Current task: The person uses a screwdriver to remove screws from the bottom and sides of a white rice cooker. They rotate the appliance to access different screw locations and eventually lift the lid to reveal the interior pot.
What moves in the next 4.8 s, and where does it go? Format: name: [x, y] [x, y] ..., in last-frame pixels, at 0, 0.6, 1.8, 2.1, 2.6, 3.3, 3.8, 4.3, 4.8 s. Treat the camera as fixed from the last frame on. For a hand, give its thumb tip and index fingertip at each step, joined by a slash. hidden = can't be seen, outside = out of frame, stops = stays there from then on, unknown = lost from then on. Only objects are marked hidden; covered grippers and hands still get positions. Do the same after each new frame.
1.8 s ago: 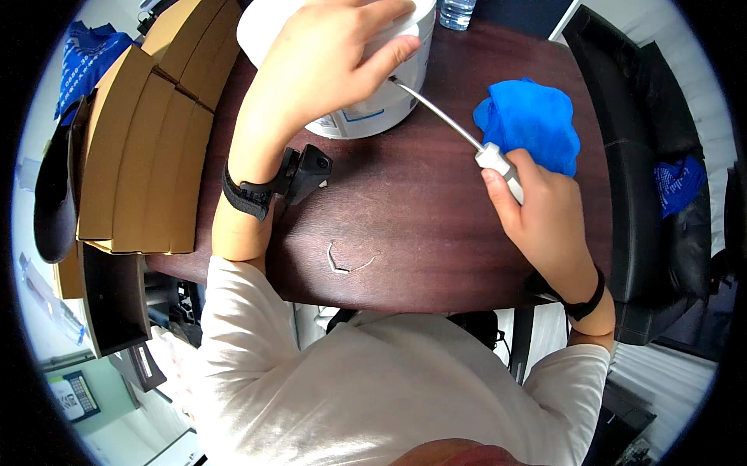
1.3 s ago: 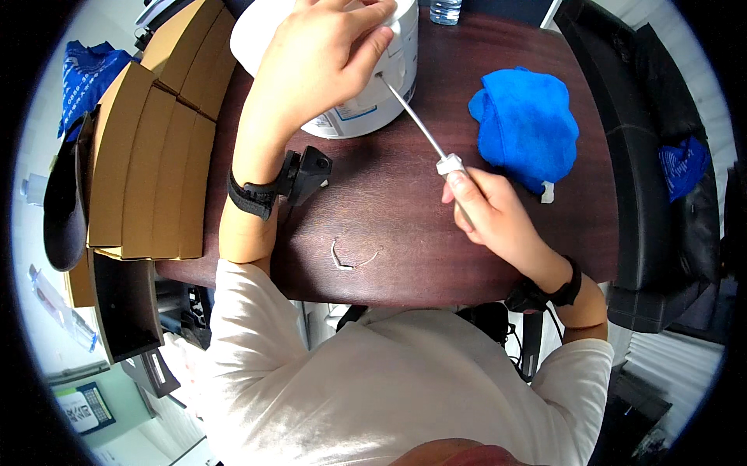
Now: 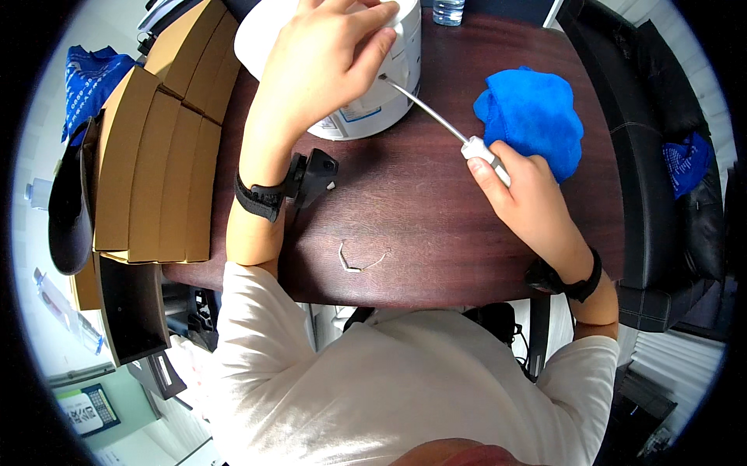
screwdriver with gray and white handle: [468, 143] [439, 163] [467, 148] [468, 141] [475, 137] [464, 145] [480, 131] [466, 130] [467, 122]
left hand: [387, 34]/[396, 8] [386, 30]/[400, 7] [388, 32]/[400, 7] [387, 32]/[399, 7] [388, 32]/[400, 7] [385, 31]/[399, 8] [387, 30]/[398, 7] [384, 28]/[392, 7] [375, 30]/outside
right hand: [469, 166]/[485, 167] [445, 170]/[441, 208] [469, 172]/[489, 176] [469, 164]/[493, 165] [476, 160]/[498, 160] [461, 165]/[482, 172] [480, 150]/[516, 154] [463, 150]/[500, 161] [468, 141]/[510, 155]

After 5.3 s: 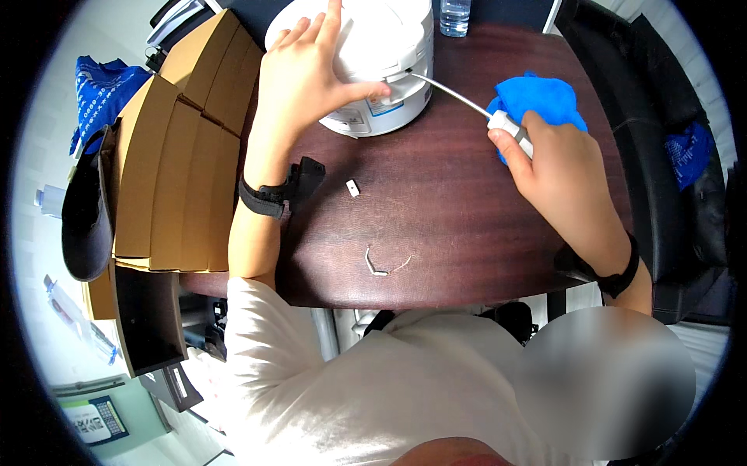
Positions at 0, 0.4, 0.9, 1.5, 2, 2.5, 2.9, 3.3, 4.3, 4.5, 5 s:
white rice cooker: [353, 56] [351, 49] [355, 51] [356, 49] [358, 45] [359, 47] [357, 47] [356, 49] [342, 45] stops
screwdriver with gray and white handle: [493, 118] [503, 87] [498, 82] [496, 90] [486, 105] [481, 117] [473, 125] [467, 130] [491, 88] stops
left hand: [378, 90]/outside [400, 76]/[341, 20] [398, 71]/[345, 22] [400, 70]/[346, 22] [401, 70]/[342, 28] [398, 77]/[344, 25] [397, 72]/[344, 25] [397, 71]/[343, 24] [350, 82]/[317, 18] [346, 89]/[305, 17] [362, 79]/[308, 23]
right hand: [493, 132]/[525, 142] [507, 103]/[531, 103] [505, 102]/[518, 96] [497, 106]/[517, 122] [493, 108]/[500, 150] [482, 127]/[491, 151] [466, 143]/[480, 153] [462, 143]/[466, 170] [495, 92]/[496, 117] stops

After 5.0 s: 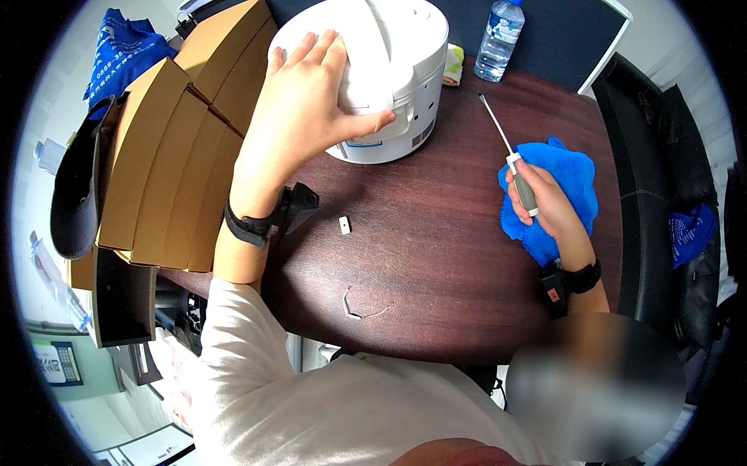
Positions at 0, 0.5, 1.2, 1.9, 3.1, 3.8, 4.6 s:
white rice cooker: [364, 78] [364, 78] [370, 76] [384, 95] [379, 98] [384, 96] [429, 75]
screwdriver with gray and white handle: [512, 155] [509, 158] [458, 177] stops
left hand: [380, 116]/[336, 40] [357, 118]/[339, 42] [329, 107]/[316, 35] [354, 59]/[332, 69] [294, 23]/[298, 33] [323, 35]/[324, 41] [308, 39]/[319, 36]
right hand: [520, 156]/[510, 180] [514, 162]/[506, 182] [500, 172]/[504, 155] [337, 6]/[389, 23] [336, 6]/[389, 27] [340, 25]/[400, 28] outside/[507, 5]

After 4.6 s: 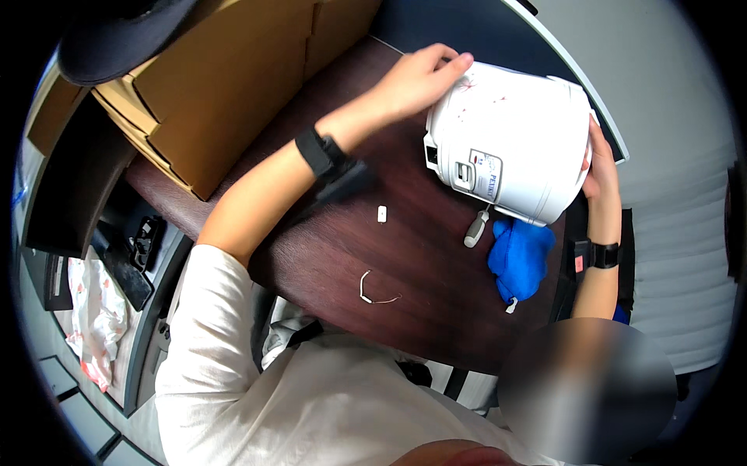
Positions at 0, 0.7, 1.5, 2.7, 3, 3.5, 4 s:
white rice cooker: [510, 141] [505, 238] [488, 231] [474, 225] [479, 227] [492, 229] [489, 226]
left hand: [468, 65]/[451, 58] [417, 306]/[499, 226] [411, 293]/[470, 189] [410, 283]/[459, 162] [407, 278]/[459, 153] [413, 255]/[458, 128] [430, 225]/[454, 112]
right hand: [586, 115]/[575, 129] [561, 231]/[539, 226] [547, 230]/[523, 228] [532, 188]/[509, 190] [552, 188]/[525, 184] [549, 183]/[544, 159] [531, 185]/[538, 162]

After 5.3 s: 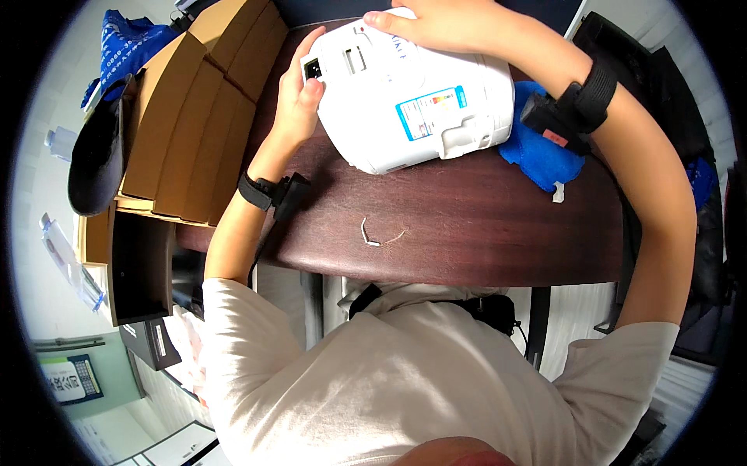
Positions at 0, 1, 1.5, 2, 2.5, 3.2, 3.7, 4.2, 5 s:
white rice cooker: [412, 90] [412, 85] [413, 81] [414, 79] [407, 82] [411, 80] [410, 79] [411, 91] [407, 113]
left hand: [317, 82]/[321, 30] [317, 74]/[328, 26] [310, 65]/[331, 25] [309, 53]/[335, 25] [307, 49]/[340, 21] [325, 35]/[345, 21] [335, 27]/[358, 15] [341, 51]/[356, 23] [319, 86]/[357, 40]
right hand: [379, 13]/[414, 13] [373, 19]/[403, 13] [370, 17]/[404, 13] [375, 36]/[404, 8] [377, 45]/outside [381, 49]/[407, 2] [383, 56]/[413, 3] [407, 82]/[423, 20] [401, 91]/[415, 30]

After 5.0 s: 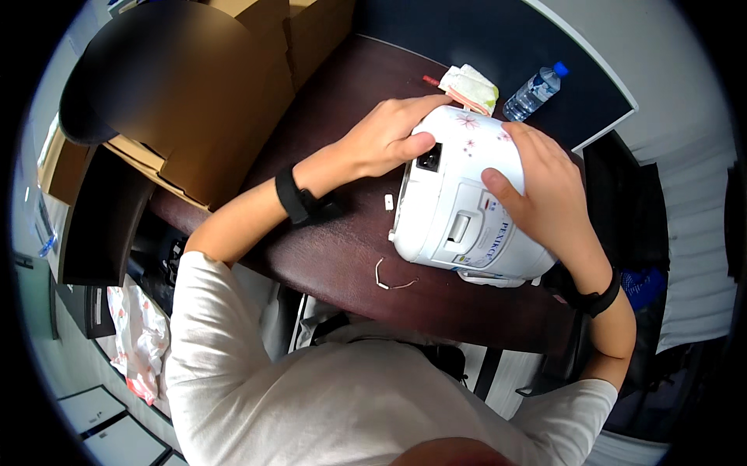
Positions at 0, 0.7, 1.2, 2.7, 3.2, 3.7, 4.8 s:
white rice cooker: [481, 196] [481, 196] [486, 209] [487, 219] [488, 219] [487, 220] [493, 218]
left hand: [438, 145]/[450, 100] [427, 174]/[459, 95] [430, 163]/[468, 103] [444, 169]/[446, 159] [443, 192]/[445, 178] [438, 198]/[437, 188] [471, 238]/[481, 128]
right hand: [483, 175]/[514, 128] [480, 182]/[516, 134] [479, 199]/[525, 152] [498, 204]/[525, 156] [495, 217]/[517, 157] [493, 234]/[518, 163] [482, 127]/[486, 106]

